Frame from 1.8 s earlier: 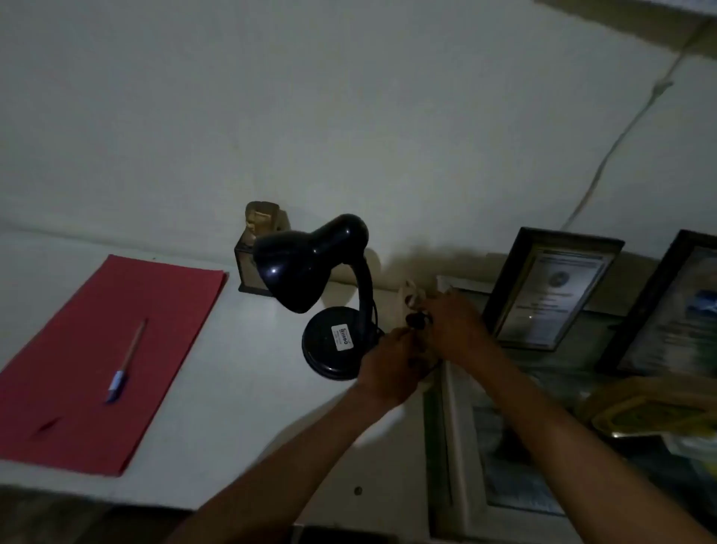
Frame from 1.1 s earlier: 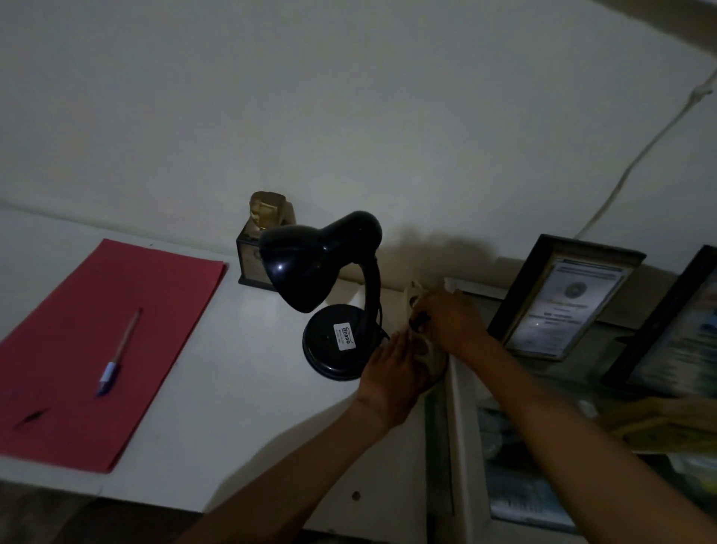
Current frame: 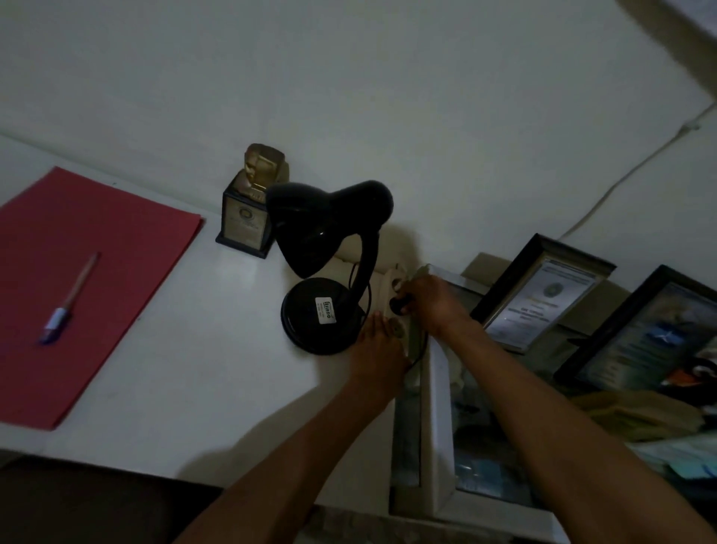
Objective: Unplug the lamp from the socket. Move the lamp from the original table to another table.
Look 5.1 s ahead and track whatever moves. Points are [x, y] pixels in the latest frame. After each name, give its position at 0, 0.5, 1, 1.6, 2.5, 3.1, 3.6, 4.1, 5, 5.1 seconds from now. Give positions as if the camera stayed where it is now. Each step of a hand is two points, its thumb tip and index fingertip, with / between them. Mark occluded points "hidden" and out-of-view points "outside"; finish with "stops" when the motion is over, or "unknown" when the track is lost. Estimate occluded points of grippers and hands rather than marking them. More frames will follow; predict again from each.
black gooseneck desk lamp: [343, 256] [343, 256] [343, 256] [343, 256] [333, 255] [294, 253] [295, 253] [294, 250] [297, 260] [311, 255]
black two-pin lamp plug with cord: [399, 303] [398, 303] [406, 291] [374, 348] [234, 317] [255, 294] [258, 297] [208, 272] [260, 308] [267, 309]
left hand: [412, 356]/[390, 315] [403, 349]/[392, 324] [408, 358]/[392, 314] [376, 358]/[394, 363] [240, 336]/[245, 334] [256, 307]/[260, 313] [253, 310]/[261, 311] [200, 287]/[211, 282] [251, 325]/[272, 317] [255, 327]/[275, 317]
right hand: [416, 302]/[404, 296] [416, 299]/[406, 294] [424, 292]/[412, 287] [374, 360]/[380, 343] [356, 333]/[355, 299] [286, 361]/[319, 300] [257, 359]/[333, 294] [257, 340]/[329, 298] [239, 379]/[287, 327] [240, 379]/[293, 322]

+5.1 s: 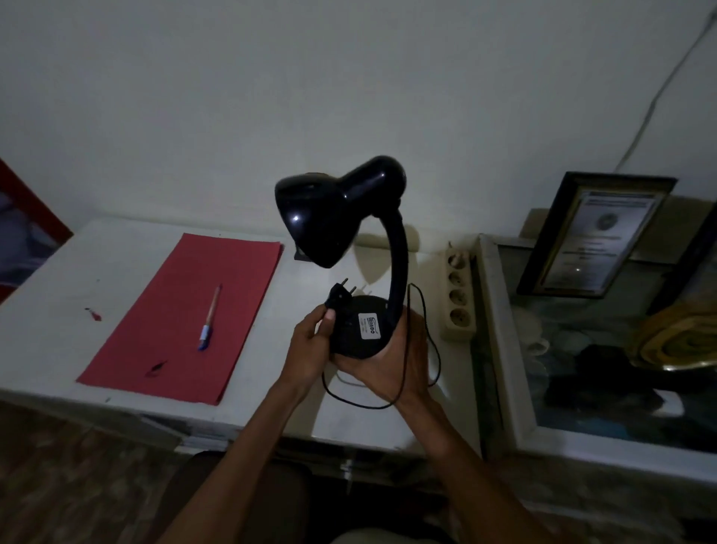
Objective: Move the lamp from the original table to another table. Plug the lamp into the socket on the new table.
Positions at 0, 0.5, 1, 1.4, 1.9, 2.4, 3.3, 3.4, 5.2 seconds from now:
black gooseneck desk lamp: [363, 247] [404, 278] [424, 393] outside hidden hidden hidden hidden hidden
black two-pin lamp plug with cord: [338, 296] [366, 323] [398, 441] outside outside hidden hidden hidden hidden
left hand: [331, 311]/[346, 302] [358, 338]/[373, 329] [392, 470]/[405, 457] outside outside unknown
right hand: [327, 347]/[360, 301] [415, 347]/[417, 338] [470, 495]/[463, 479] outside unknown

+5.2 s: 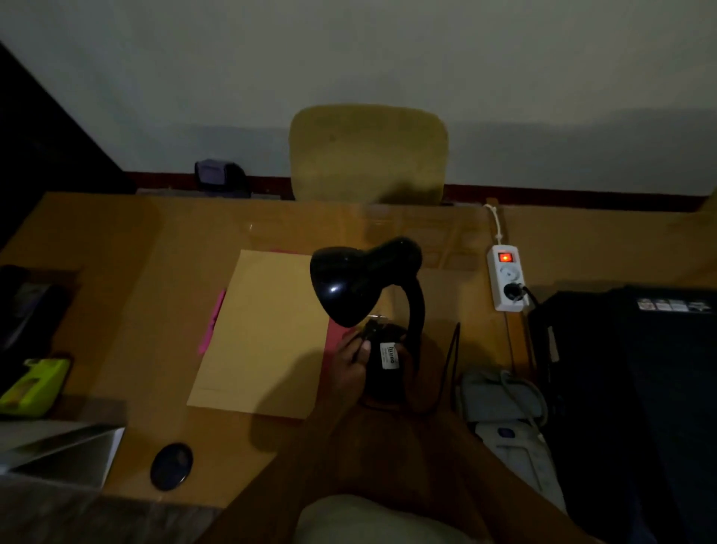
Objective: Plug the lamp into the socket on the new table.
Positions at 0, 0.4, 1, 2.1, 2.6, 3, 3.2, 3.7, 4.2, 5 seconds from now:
black two-pin lamp plug with cord: hidden hidden [348, 418] [489, 296] [591, 245] [553, 257] [533, 259] [514, 269] stops

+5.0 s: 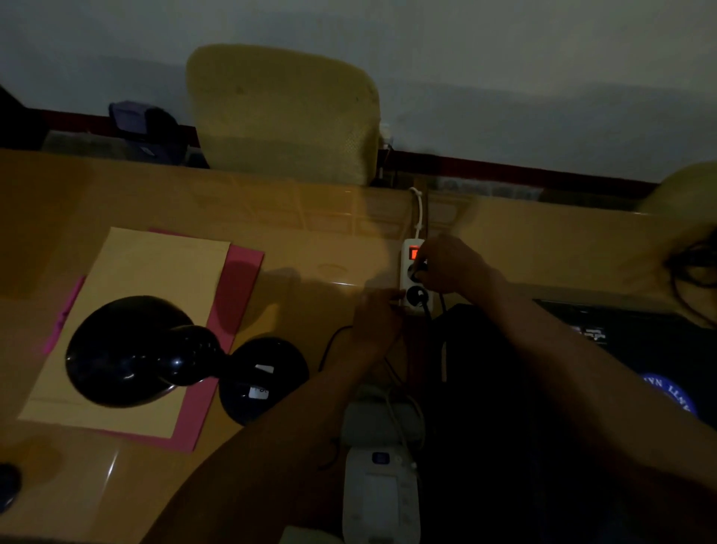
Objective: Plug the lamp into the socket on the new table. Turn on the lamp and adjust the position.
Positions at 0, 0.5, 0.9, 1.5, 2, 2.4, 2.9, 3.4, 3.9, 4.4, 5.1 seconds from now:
black gooseneck desk lamp: [195, 361] [195, 361] [208, 355] [214, 377] [222, 411] [230, 413] [214, 448] [250, 405] stops
left hand: [402, 310]/[400, 294] [393, 319]/[397, 300] [250, 437]/[251, 421] [263, 454]/[223, 399] [253, 483]/[234, 420] [255, 497]/[222, 429] outside/[113, 493] [121, 503]/[103, 440] [112, 523]/[117, 442] [139, 503]/[118, 442] [137, 513]/[120, 448]
right hand: [417, 270]/[422, 268] [412, 272]/[424, 261] [301, 390]/[287, 357] [259, 469]/[268, 424] [256, 511]/[253, 431] [274, 492]/[288, 418] outside/[204, 517] [193, 479]/[228, 423] [204, 473]/[230, 424] [228, 516]/[249, 456] [232, 478]/[262, 437]

